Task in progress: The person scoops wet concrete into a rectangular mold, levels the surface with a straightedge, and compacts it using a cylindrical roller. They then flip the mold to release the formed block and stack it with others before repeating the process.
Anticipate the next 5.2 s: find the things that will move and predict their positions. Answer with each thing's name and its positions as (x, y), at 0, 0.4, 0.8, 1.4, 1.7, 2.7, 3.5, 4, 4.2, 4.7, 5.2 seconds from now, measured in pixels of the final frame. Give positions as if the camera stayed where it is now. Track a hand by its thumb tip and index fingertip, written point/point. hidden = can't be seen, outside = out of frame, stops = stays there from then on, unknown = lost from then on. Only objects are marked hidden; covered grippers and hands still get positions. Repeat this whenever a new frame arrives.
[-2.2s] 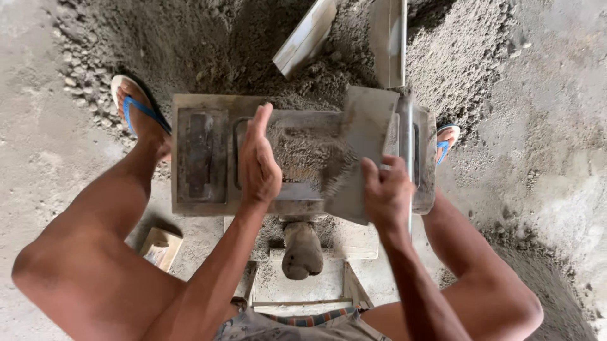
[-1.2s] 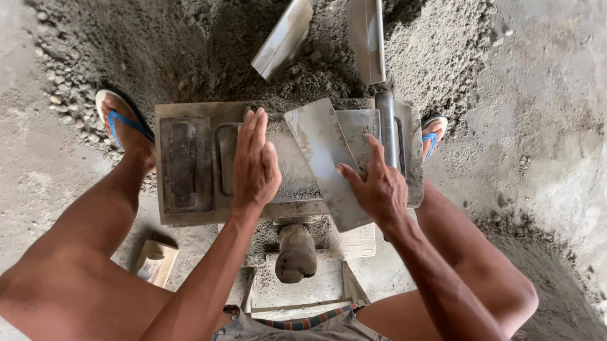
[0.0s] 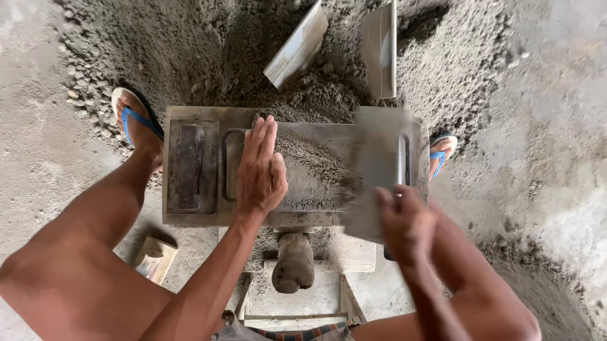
flat rectangular metal leveling sheet: (377, 173) (333, 186) (282, 170) outside (547, 329) hidden (551, 298) (551, 298) (551, 298) hidden hidden
dark metal press lid with raised center: (193, 167) (193, 167) (193, 167) hidden hidden (192, 163) (328, 171) (328, 170) (328, 169) (316, 172) (316, 172)
cylindrical steel rod: (399, 175) (399, 175) (399, 175) (399, 175) (399, 175) (399, 175) (399, 188) (400, 189) (399, 214) (351, 221) (341, 207)
left hand: (277, 161)/(277, 129) (283, 171)/(276, 137) (217, 136)/(264, 110) outside (598, 308)/(588, 294) (206, 154)/(173, 165) (353, 198)/(341, 163) (355, 196)/(346, 162) (359, 195)/(352, 153) (314, 212)/(303, 151) (307, 212)/(299, 152)
right hand: (376, 193)/(391, 197) (344, 218)/(352, 195) (302, 204)/(307, 184) outside outside/(562, 336) (275, 187)/(269, 175) (421, 195)/(414, 196) (428, 198)/(420, 193) (427, 212)/(429, 199) (350, 190)/(341, 205) (335, 189)/(328, 212)

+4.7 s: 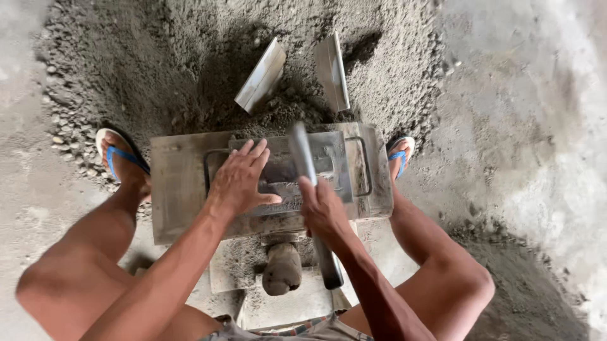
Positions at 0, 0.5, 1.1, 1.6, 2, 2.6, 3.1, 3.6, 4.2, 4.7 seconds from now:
cylindrical steel rod: (316, 206) (306, 196) (316, 202) (317, 169) (305, 176) (313, 205) (315, 208) (312, 207) (382, 180) (372, 169)
left hand: (285, 204)/(269, 155) (279, 205)/(266, 156) (281, 204)/(267, 156) (274, 207)/(259, 156) (275, 207)/(259, 158) (275, 206)/(260, 158) (275, 206)/(261, 157) (276, 210)/(260, 164) (212, 151)/(212, 157) (218, 156)/(213, 164)
right hand: (308, 177)/(305, 192) (296, 179)/(295, 200) (311, 176)/(308, 200) (296, 173)/(293, 199) (294, 162)/(293, 181) (302, 181)/(296, 207) (302, 183)/(303, 209) (305, 194)/(301, 214) (369, 167)/(380, 182) (353, 166)/(353, 162)

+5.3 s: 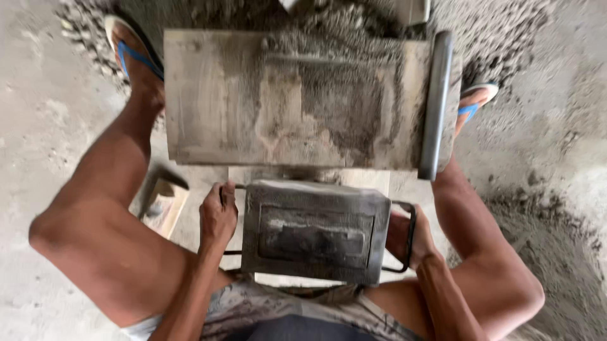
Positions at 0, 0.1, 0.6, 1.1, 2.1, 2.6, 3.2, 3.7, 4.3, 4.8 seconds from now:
rectangular steel mold with handles: (315, 233) (312, 228) (310, 187) (296, 186) (296, 186) (296, 186) (296, 186) (296, 186) hidden hidden
dark metal press lid with raised center: (314, 238) (312, 234) (314, 249) (318, 225) (207, 96) (197, 93) (203, 77) (203, 77) hidden hidden
molded concrete block: hidden hidden (316, 212) (316, 212) (316, 212) (316, 212) (315, 206) (281, 97) hidden hidden
left hand: (229, 183)/(234, 201) (227, 189)/(232, 209) (253, 185)/(253, 184) (297, 211)/(290, 204) (237, 113)/(202, 96) (210, 121)/(179, 112) (245, 182)/(258, 185) (128, 63)/(189, 65) unknown
right hand: (397, 204)/(371, 210) (396, 201)/(370, 208) (376, 201)/(382, 199) (394, 244)/(383, 224) (221, 81)/(199, 40) (282, 109)/(277, 77) (370, 204)/(353, 203) (371, 37)/(338, 57) unknown

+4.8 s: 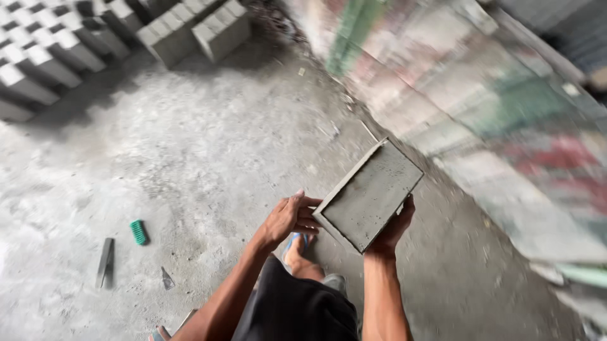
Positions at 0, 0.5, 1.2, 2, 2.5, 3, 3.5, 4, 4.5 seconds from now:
molded concrete block: (369, 195) (157, 42) outside (200, 66) (201, 65) (202, 60) (202, 60) (202, 60) hidden
black rectangular base plate: hidden hidden hidden hidden (194, 81) (192, 81) (145, 30) (181, 59) outside
left hand: (302, 195)/(323, 207) (111, 24)/(137, 31) outside (193, 50)/(199, 59) (196, 47)/(201, 57) (188, 57)/(191, 62) (140, 29)/(154, 32) (172, 17)/(183, 26) (180, 292)/(190, 293)
right hand: (408, 193)/(389, 181) (181, 22)/(180, 38) outside (184, 95)/(190, 95) (186, 99)/(190, 97) (208, 89)/(205, 89) (168, 24)/(169, 28) (169, 64)/(186, 86) outside

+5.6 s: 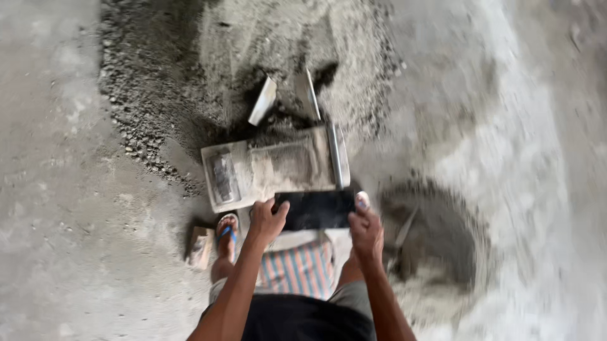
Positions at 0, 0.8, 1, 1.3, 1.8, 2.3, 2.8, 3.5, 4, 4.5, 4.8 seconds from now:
rectangular steel mold with handles: (290, 222) (290, 222) (290, 222) (290, 222) (290, 222) (289, 226) (288, 189) (291, 175) stops
metal scraper blade with folded edge: (263, 100) (263, 100) (263, 100) (263, 100) (263, 100) (263, 100) (263, 100) (263, 100) (248, 54) (256, 61) (255, 97)
metal scraper blade with folded edge: (307, 95) (307, 95) (307, 95) (307, 95) (307, 95) (307, 95) (307, 95) (307, 95) (313, 56) (283, 53) (282, 88)
black rectangular base plate: (314, 210) (286, 172) (286, 176) stops
left hand: (283, 206)/(279, 216) (278, 178)/(262, 173) (279, 182)/(262, 177) (280, 191)/(263, 184) (266, 225)/(269, 225) (254, 232)/(249, 233) (244, 191)/(247, 193) (247, 145)/(242, 143) (249, 66)/(246, 65) (254, 79)/(253, 72) (252, 112)/(250, 106)
right hand: (353, 217)/(358, 207) (306, 173)/(307, 166) (307, 177)/(309, 169) (315, 185)/(316, 178) (314, 219)/(311, 214) (321, 214)/(322, 214) (330, 177)/(325, 181) (329, 140)/(329, 139) (316, 68)/(316, 67) (284, 63)/(288, 67) (288, 97)/(289, 99)

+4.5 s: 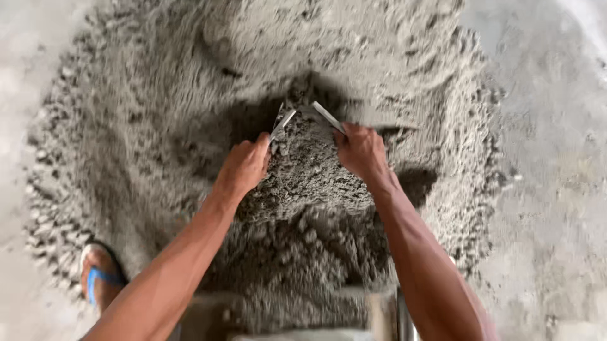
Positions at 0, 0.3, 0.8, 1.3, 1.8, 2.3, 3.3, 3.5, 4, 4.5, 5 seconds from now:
metal scraper blade with folded edge: (279, 128) (265, 190) (251, 205) (257, 209) (290, 262) (311, 332) (206, 312) (227, 307) (267, 317) (292, 323) (274, 309)
metal scraper blade with folded edge: (332, 121) (321, 182) (344, 209) (383, 206) (390, 267) outside (312, 272) (304, 285) outside outside outside
left hand: (267, 164)/(267, 150) (247, 236)/(245, 220) (244, 236)/(241, 242) (243, 317)/(242, 301) outside outside outside outside outside outside outside
right hand: (334, 142)/(340, 150) (334, 220)/(334, 224) (342, 230)/(337, 238) (377, 281)/(378, 263) outside outside (310, 320)/(315, 313) outside outside outside outside

